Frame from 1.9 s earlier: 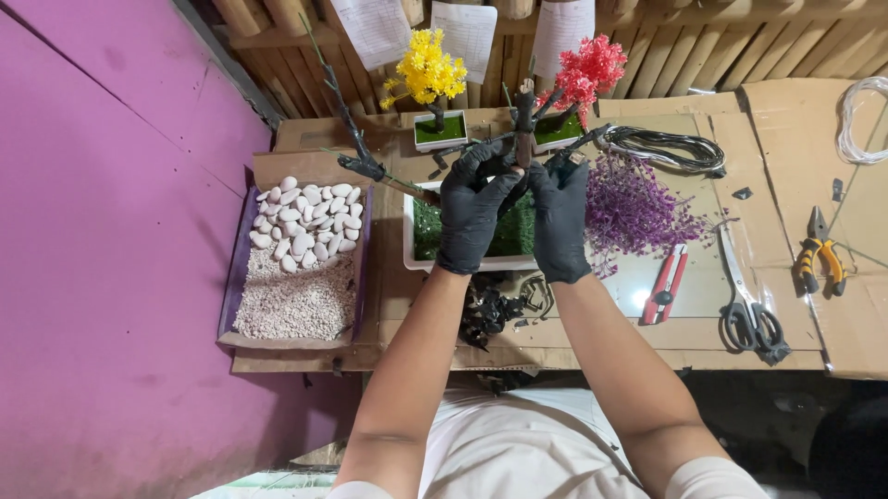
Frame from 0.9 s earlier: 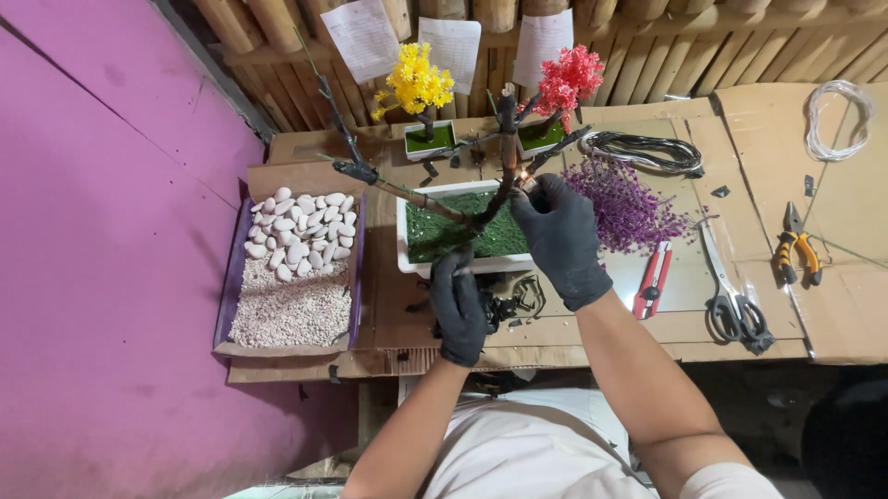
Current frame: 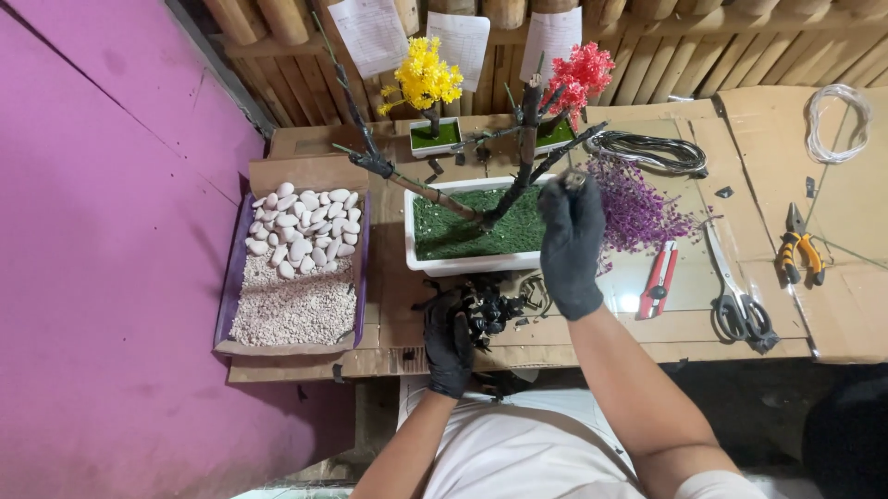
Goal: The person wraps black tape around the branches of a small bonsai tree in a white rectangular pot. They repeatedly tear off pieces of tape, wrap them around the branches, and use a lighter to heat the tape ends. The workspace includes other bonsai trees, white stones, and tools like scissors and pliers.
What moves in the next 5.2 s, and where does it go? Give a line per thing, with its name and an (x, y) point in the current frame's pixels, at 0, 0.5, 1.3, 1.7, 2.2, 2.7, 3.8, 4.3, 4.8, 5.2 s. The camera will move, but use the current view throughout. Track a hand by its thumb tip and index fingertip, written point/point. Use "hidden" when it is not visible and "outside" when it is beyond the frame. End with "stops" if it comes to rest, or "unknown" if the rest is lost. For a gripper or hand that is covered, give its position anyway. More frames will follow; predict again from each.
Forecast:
blue lighter: (573, 182) (632, 88) (535, 110) (526, 139) (511, 130) (500, 116) (672, 44) (584, 195) (548, 185) (585, 243)
right hand: (554, 181)/(549, 194) (627, 108)/(625, 82) (568, 112)/(512, 126) (529, 153)/(504, 148) (535, 140)/(508, 152) (513, 117)/(496, 137) (647, 64)/(644, 60) (548, 201)/(566, 188) (517, 177)/(530, 156) (621, 246)/(560, 224)

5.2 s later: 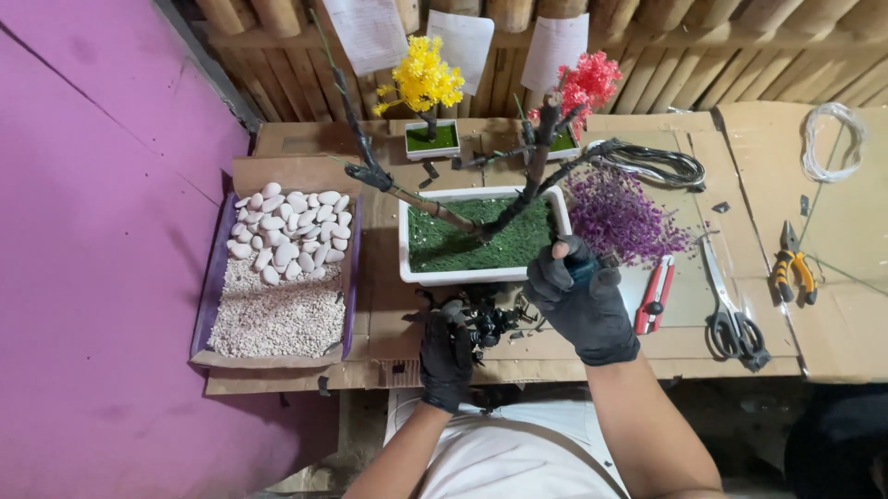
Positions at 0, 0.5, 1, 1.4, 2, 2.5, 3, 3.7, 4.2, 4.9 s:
blue lighter: (579, 269) (603, 295) (579, 284) (582, 288) (591, 304) (603, 326) (603, 326) (603, 326) (598, 317) (593, 307)
long black tape strip: (531, 305) (531, 305) (531, 305) (531, 305) (558, 308) (566, 305) (565, 297) (553, 299) (535, 297) (540, 298)
left hand: (459, 325)/(455, 313) (461, 324)/(459, 304) (462, 323)/(462, 306) (464, 323)/(464, 307) (460, 325)/(461, 307) (563, 328)/(551, 283) (535, 297)/(529, 268) (504, 312)/(496, 284) (499, 304)/(494, 283) (494, 332)/(486, 318)
right hand: (615, 273)/(553, 247) (588, 298)/(589, 293) (579, 292)/(585, 284) (547, 306)/(561, 303) (572, 308)/(571, 309) (569, 302)/(567, 302) (604, 291)/(601, 296) (581, 295)/(574, 296) (575, 297)/(569, 294) (582, 303)/(586, 288)

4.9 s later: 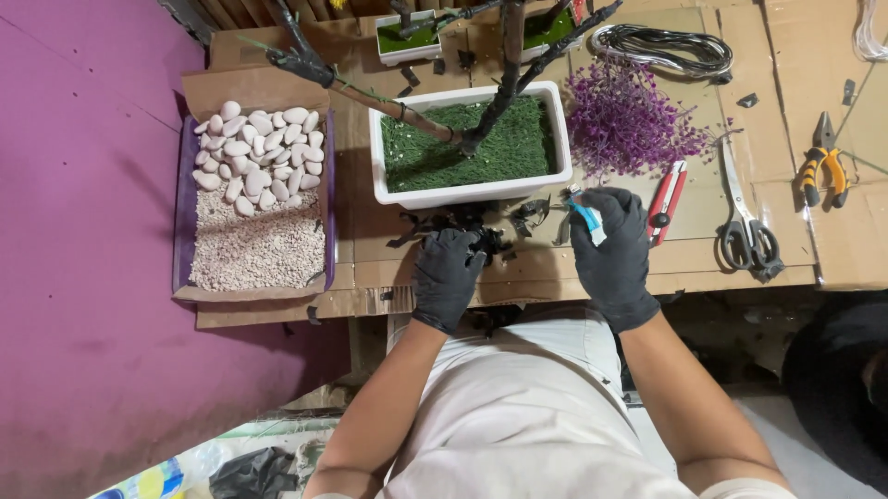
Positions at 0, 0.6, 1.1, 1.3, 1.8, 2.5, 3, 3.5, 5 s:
blue lighter: (587, 219) (587, 212) (587, 212) (587, 212) (587, 212) (587, 212) (587, 212) (587, 212) (573, 201)
long black tape strip: (529, 213) (529, 213) (487, 219) (486, 218) (508, 225) (503, 217) (477, 233) (460, 217) (470, 217)
bunch of crumpled black tape scraps: (469, 236) (493, 248) (487, 271) stops
left hand: (483, 253)/(474, 238) (460, 225)/(458, 222) (462, 216)/(460, 212) (431, 207)/(429, 196) (513, 238)/(509, 227) (496, 218)/(492, 212) (307, 191)/(302, 190) (243, 205)/(234, 195) (283, 189)/(262, 172)
right hand: (576, 215)/(579, 198) (533, 248)/(531, 226) (499, 227)/(499, 222) (506, 226)/(509, 224) (505, 215)/(504, 221) (506, 221)/(515, 206) (651, 186)/(660, 157) (681, 201)/(682, 189) (534, 219)/(537, 206)

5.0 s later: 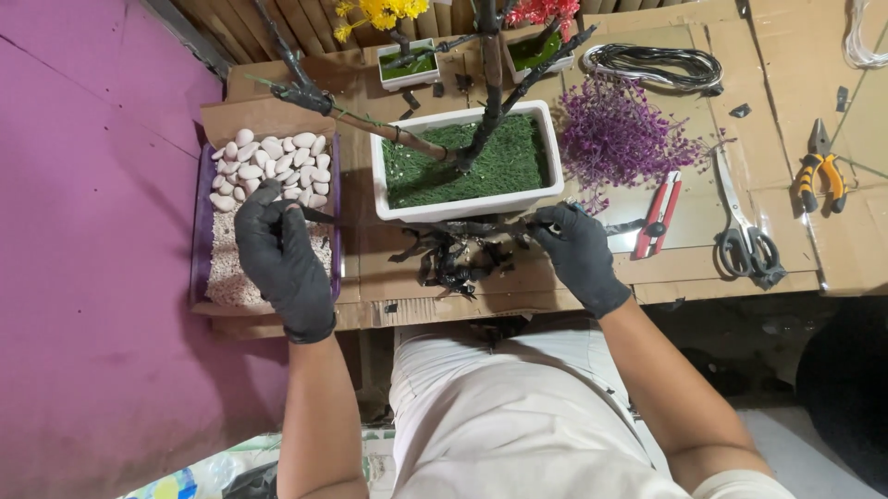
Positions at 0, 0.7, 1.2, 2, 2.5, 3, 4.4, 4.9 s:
blue lighter: (569, 212) (560, 222) hidden hidden hidden hidden hidden (581, 240)
long black tape strip: (465, 229) (518, 246) (507, 235) (509, 241) (499, 241) (495, 263) (504, 239) (568, 230)
left hand: (290, 206)/(271, 192) (504, 224)/(489, 171) (510, 242)/(502, 204) (515, 248)/(512, 213) (500, 240)/(495, 204) (488, 275)/(496, 235) (499, 256)/(501, 212) (513, 133)/(493, 80)
right hand: (531, 230)/(533, 218) (532, 228)/(535, 200) (530, 243)/(526, 231) (531, 245)/(524, 232) (497, 251)/(506, 210) (516, 235)/(506, 241) (556, 246)/(543, 244) (606, 182)/(608, 173)

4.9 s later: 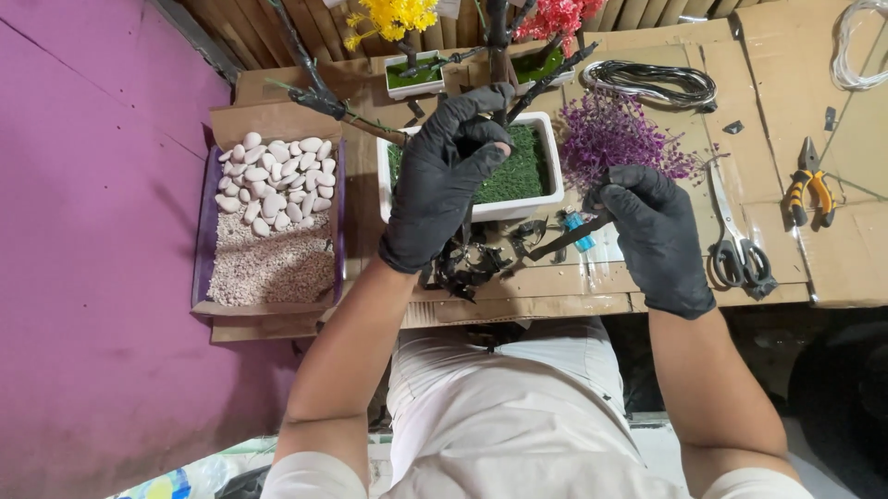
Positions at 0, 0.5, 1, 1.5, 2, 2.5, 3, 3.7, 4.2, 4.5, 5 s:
long black tape strip: (569, 237) (585, 249) (541, 194) (576, 204) (571, 215) (526, 227) (523, 230) (525, 271) (560, 284) (587, 255) (573, 224)
short black tape piece: hidden hidden hidden hidden hidden hidden hidden hidden (478, 223) (467, 209) (438, 206)
left hand: (518, 142)/(500, 90) (518, 220)/(519, 180) (530, 200)/(538, 184) (543, 242)/(548, 225) (518, 222)/(523, 226) (519, 231)/(527, 220) (524, 231)/(524, 232) (525, 275)/(524, 282) (480, 227)/(483, 213) (480, 197)/(490, 193) (441, 148)/(430, 147)
right hand: (606, 191)/(608, 182) (591, 202)/(594, 195) (561, 168)/(559, 168) (665, 116)/(656, 135) (743, 139)/(701, 135) (524, 235)/(509, 226) (520, 252)/(516, 241) (530, 276)/(532, 289) (630, 252)/(624, 270) (558, 220)/(555, 214) (554, 200)/(564, 186)

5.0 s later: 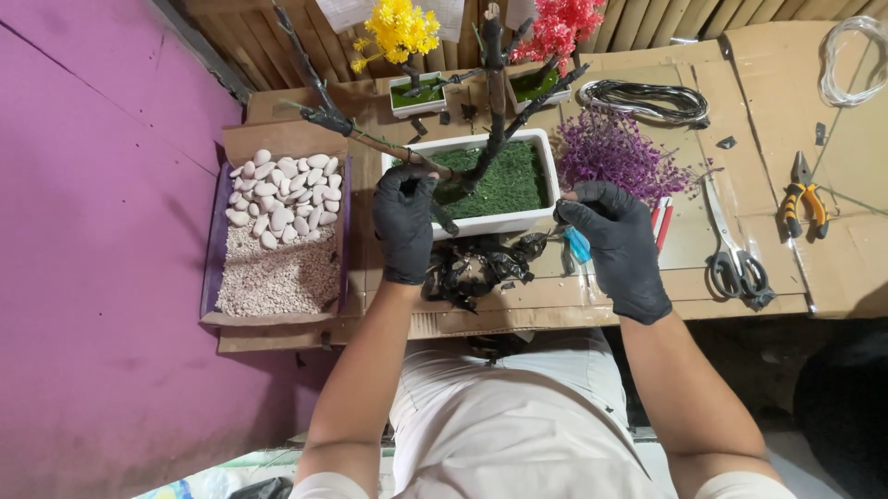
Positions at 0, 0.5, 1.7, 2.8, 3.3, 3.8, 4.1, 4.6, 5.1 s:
long black tape strip: (572, 233) (565, 228) (552, 247) (533, 239) (513, 228) (504, 160) (503, 143) (509, 134) (520, 136)
short black tape piece: (441, 216) (410, 189) (492, 222) hidden hidden hidden hidden hidden hidden
left hand: (445, 160)/(434, 160) (407, 165)/(408, 165) (482, 223)/(488, 190) (526, 236)/(527, 228) (502, 211)/(504, 202) (479, 135)/(478, 124) (472, 97)/(468, 88) (496, 93)/(495, 90) (502, 88)/(502, 87)
right hand: (553, 210)/(562, 196) (548, 210)/(557, 200) (544, 229)/(548, 223) (523, 251)/(531, 229) (511, 237)/(512, 232) (528, 180)/(534, 167) (519, 167)/(524, 158) (524, 153)/(533, 155) (533, 158)/(544, 157)

